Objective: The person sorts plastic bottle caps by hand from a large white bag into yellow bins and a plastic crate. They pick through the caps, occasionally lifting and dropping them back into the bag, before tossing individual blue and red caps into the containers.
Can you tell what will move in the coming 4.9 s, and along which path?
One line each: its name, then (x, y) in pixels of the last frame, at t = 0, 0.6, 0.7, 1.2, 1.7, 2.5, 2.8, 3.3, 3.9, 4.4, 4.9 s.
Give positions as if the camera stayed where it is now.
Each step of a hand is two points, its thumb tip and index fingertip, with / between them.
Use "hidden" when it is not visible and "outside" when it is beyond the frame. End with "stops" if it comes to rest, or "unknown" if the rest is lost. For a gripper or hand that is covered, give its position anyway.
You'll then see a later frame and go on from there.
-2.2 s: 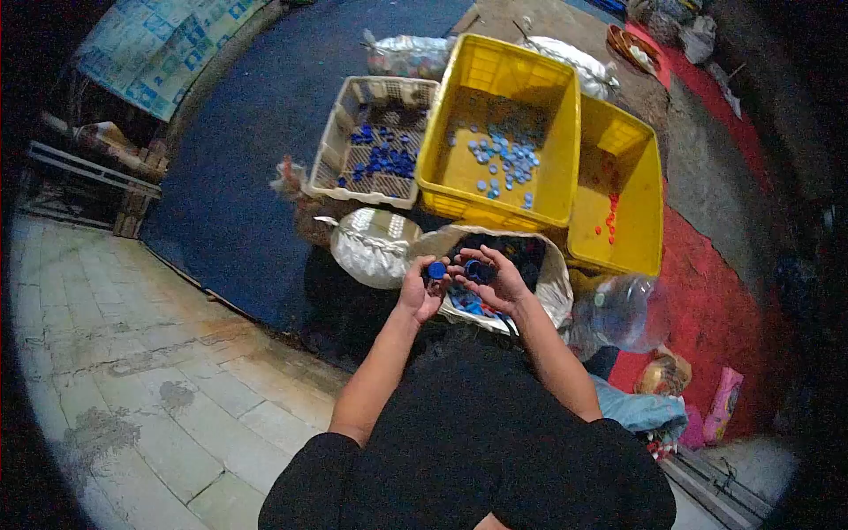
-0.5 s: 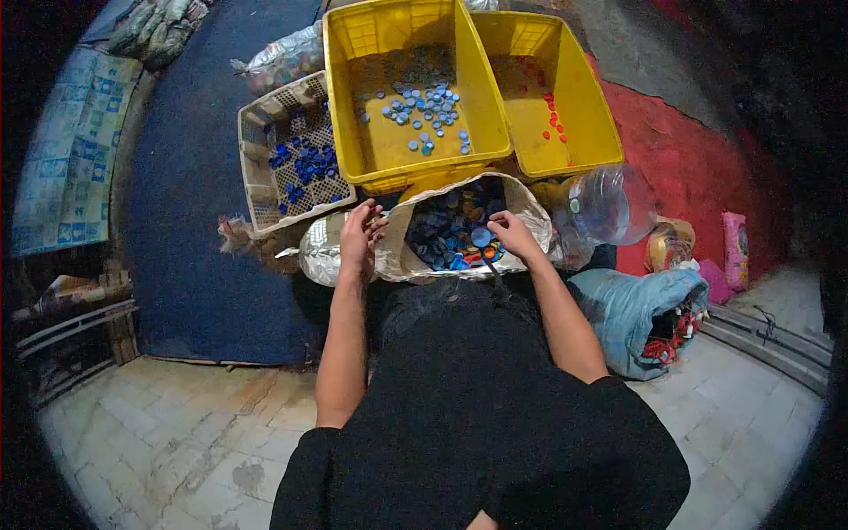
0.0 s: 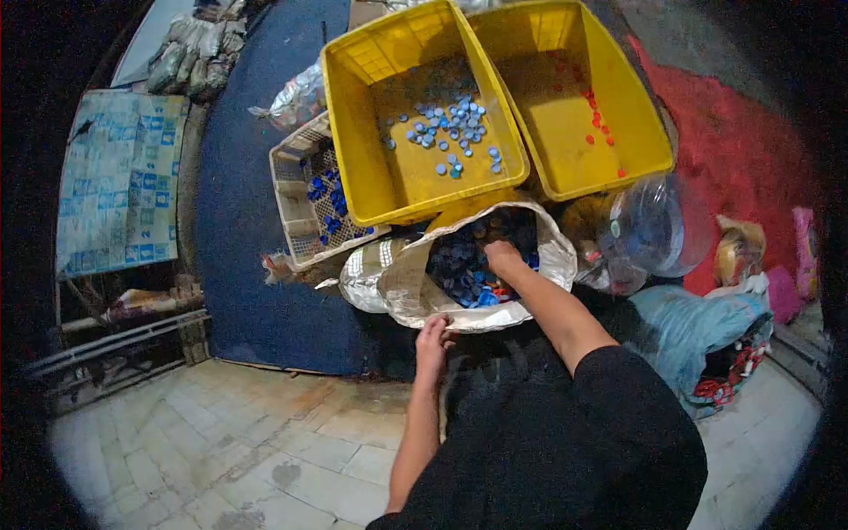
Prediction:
handful of light blue caps: hidden (509, 265) (514, 273) (554, 319) hidden hidden hidden hidden (531, 301) (528, 312) hidden
light blue bottle cap: hidden hidden hidden hidden (439, 296) (437, 314) (437, 331) (446, 332) (487, 306) (482, 311) hidden
left hand: (439, 321)/(445, 316) (475, 314)/(478, 310) (474, 295)/(475, 292) (482, 266)/(473, 271) (442, 294)/(442, 298) (435, 322)/(436, 320) (435, 335)/(437, 336) (440, 332)/(439, 322) (474, 301)/(491, 299) (471, 307)/(485, 305) (397, 237)/(413, 218)
right hand: (489, 253)/(485, 248) (509, 268)/(512, 260) (518, 280)/(518, 272) (565, 317)/(553, 309) (520, 290)/(525, 301) (468, 289)/(470, 279) (472, 282)/(473, 282) (492, 276)/(492, 268) (531, 294)/(524, 289) (526, 292)/(511, 300) (503, 200)/(483, 196)

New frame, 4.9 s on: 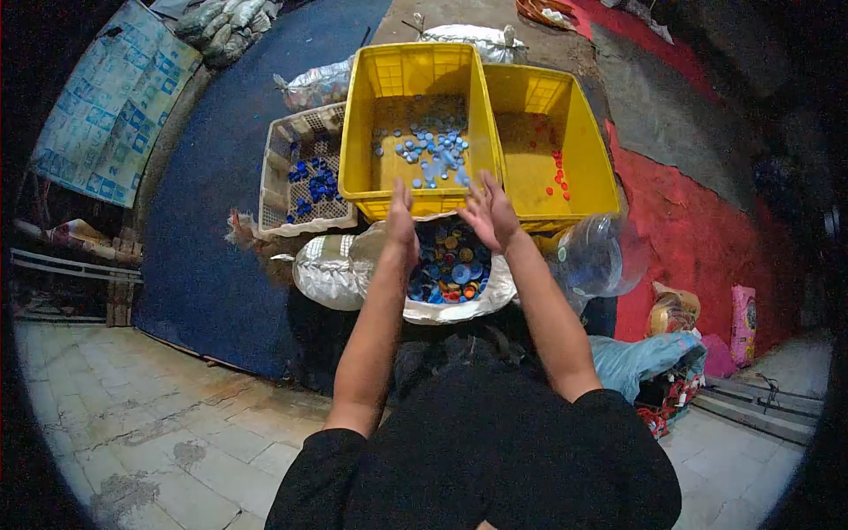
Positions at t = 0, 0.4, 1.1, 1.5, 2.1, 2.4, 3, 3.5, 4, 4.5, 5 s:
handful of light blue caps: hidden hidden hidden hidden (399, 282) (404, 284) (421, 296) (439, 301) hidden hidden hidden
handful of light blue caps: hidden hidden hidden hidden hidden hidden (471, 270) (487, 294) hidden hidden hidden
left hand: (398, 187)/(409, 183) (435, 290)/(429, 282) (417, 298)/(414, 284) (419, 301)/(422, 290) (394, 272)/(405, 273) (393, 276)/(409, 276) (410, 281)/(426, 289) (431, 282)/(445, 286) (399, 214)/(411, 220) (446, 323)/(433, 316) (437, 300)/(427, 294)
right hand: (490, 178)/(470, 179) (458, 294)/(458, 281) (436, 288)/(436, 277) (436, 282)/(441, 274) (416, 257)/(405, 247) (416, 255)/(408, 247) (474, 261)/(464, 259) (486, 271)/(478, 276) (503, 218)/(494, 219) (450, 281)/(451, 272) (447, 263)/(449, 269)

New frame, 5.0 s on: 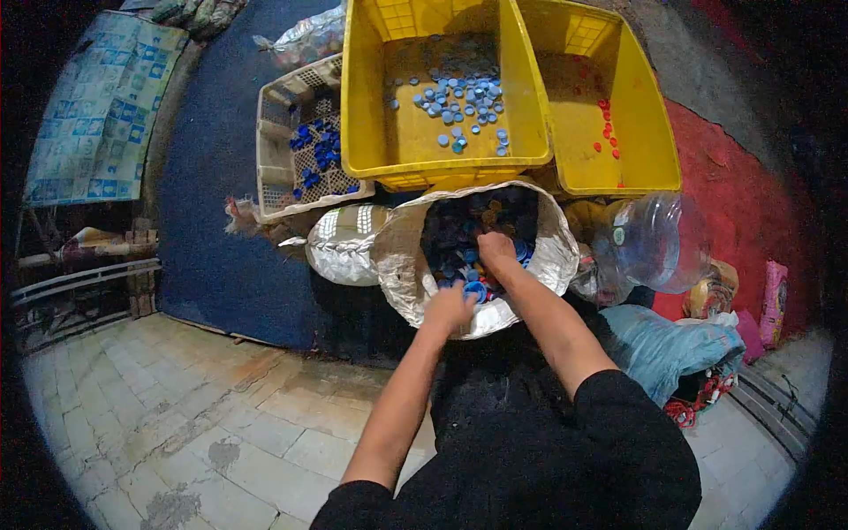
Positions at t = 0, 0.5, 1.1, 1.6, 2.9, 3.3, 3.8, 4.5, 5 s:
left hand: (475, 297)/(462, 287) (452, 239)/(451, 232) (438, 276)/(428, 273) (442, 278)/(435, 286) (404, 195)/(417, 187) (494, 321)/(476, 303) (497, 325)/(479, 324) (478, 300)/(465, 281) (474, 292)/(475, 276)
right hand: (485, 245)/(487, 251) (504, 250)/(503, 248) (457, 228)/(462, 227) (468, 239)/(476, 241) (547, 201)/(541, 188) (517, 316)/(520, 305) (502, 283)/(503, 283) (515, 277)/(513, 273) (491, 291)/(496, 286)

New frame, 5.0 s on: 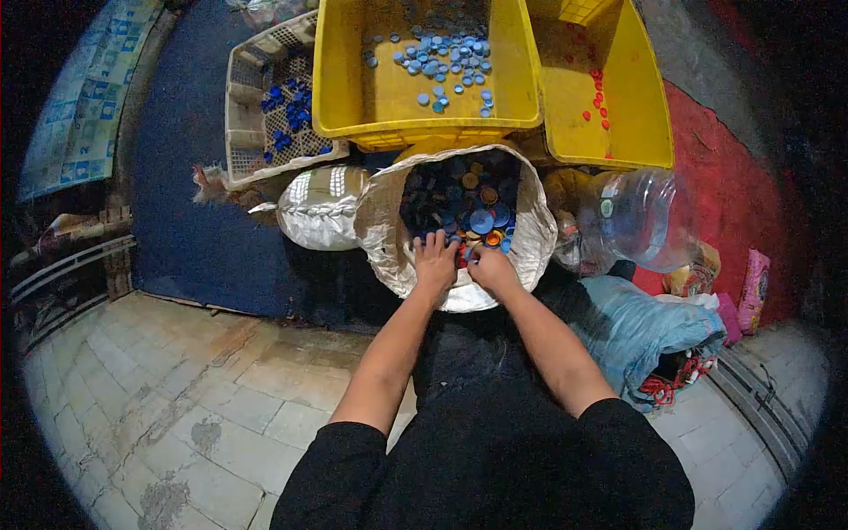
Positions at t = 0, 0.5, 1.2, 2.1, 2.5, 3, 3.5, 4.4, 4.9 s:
light blue bottle cap: hidden hidden hidden hidden hidden hidden hidden (436, 272) (422, 289)
left hand: (452, 259)/(454, 242) (456, 251)/(456, 245) (447, 246)/(448, 247) (512, 152)/(508, 141) (457, 297)/(444, 278) (450, 274)/(445, 269) (462, 264)/(451, 260) (423, 268)/(443, 262) (409, 286)/(426, 280)
right hand: (471, 259)/(476, 253) (476, 266)/(479, 263) (524, 256)/(525, 264) (626, 188)/(608, 174) (476, 248)/(477, 239) (462, 251)/(465, 247) (486, 253)/(486, 251) (495, 250)/(488, 249) (462, 259)/(460, 256)

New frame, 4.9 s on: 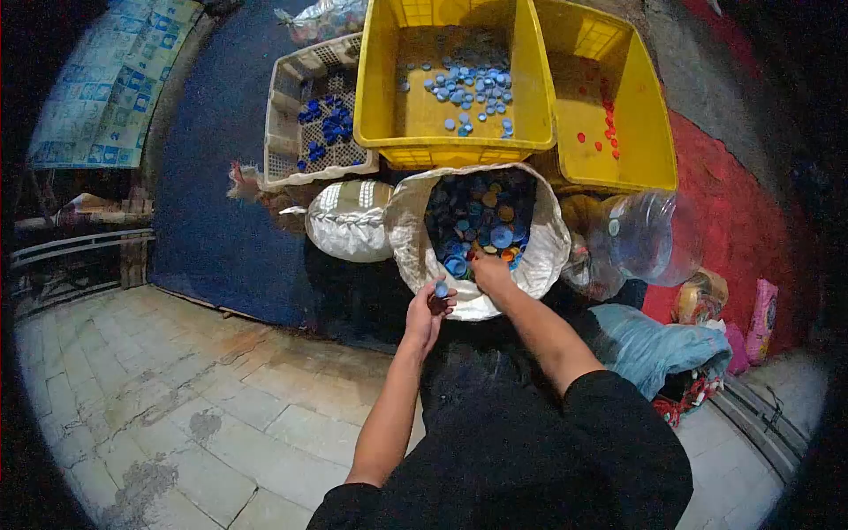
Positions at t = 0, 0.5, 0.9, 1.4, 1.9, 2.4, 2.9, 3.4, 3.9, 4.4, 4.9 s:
light blue bottle cap: (441, 289) (475, 269) hidden hidden hidden hidden hidden hidden hidden hidden hidden
pale blue bottle cap: hidden hidden hidden hidden (435, 259) (431, 186) hidden hidden hidden hidden hidden
light blue bottle cap: hidden hidden hidden hidden hidden hidden hidden hidden (468, 227) (433, 260) (413, 273)
left hand: (429, 284)/(446, 281) (466, 255)/(482, 259) (430, 167)/(430, 158) (461, 274)/(459, 261) (439, 259)/(437, 261) (422, 184)/(435, 189) (468, 227)/(467, 221) (463, 246)/(465, 241) (464, 226)/(457, 229) (428, 256)/(421, 263) (408, 270)/(418, 265)
right hand: (478, 271)/(477, 268) (511, 259)/(508, 254) (531, 176)/(529, 163) (498, 296)/(498, 288) (468, 252)/(468, 249) (471, 259)/(473, 256) (479, 265)/(474, 259) (479, 272)/(480, 267) (494, 254)/(496, 248) (472, 271)/(477, 262) (460, 246)/(463, 245)

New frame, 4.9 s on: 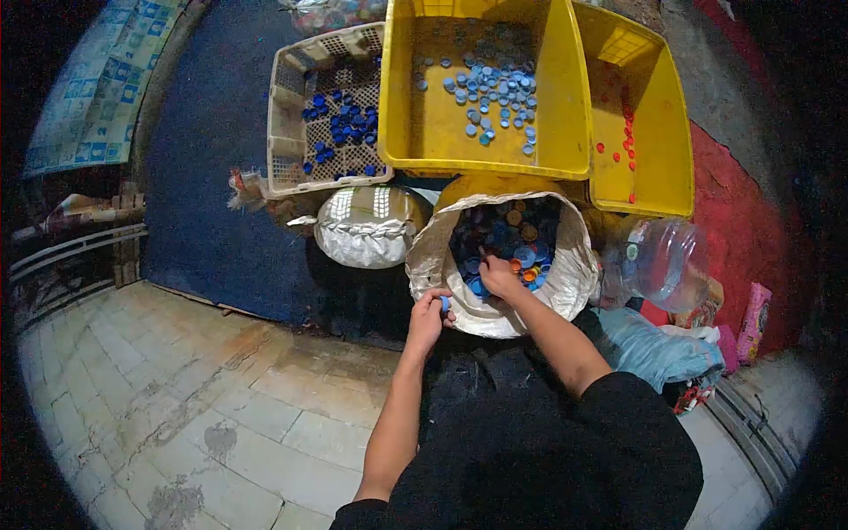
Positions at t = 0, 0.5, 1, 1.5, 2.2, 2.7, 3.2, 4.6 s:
light blue bottle cap: (444, 303) (442, 312) (459, 291) (478, 267) (474, 271) hidden hidden hidden
light blue bottle caps: hidden hidden (507, 285) (530, 268) (521, 277) hidden hidden hidden
blue bottle cap: hidden hidden hidden hidden hidden hidden (491, 287) (564, 266)
left hand: (439, 300)/(449, 295) (437, 307)/(447, 302) (451, 271)/(457, 289) (473, 241)/(486, 249) (458, 233)/(481, 241) (450, 211)/(460, 202) (479, 281)/(479, 269) (477, 238)/(486, 240)
right hand: (484, 266)/(486, 264) (476, 279)/(480, 277) (510, 274)/(506, 283) (533, 251)/(523, 253) (536, 242)/(517, 251) (517, 237)/(517, 227) (489, 292)/(497, 276) (557, 265)/(565, 251)

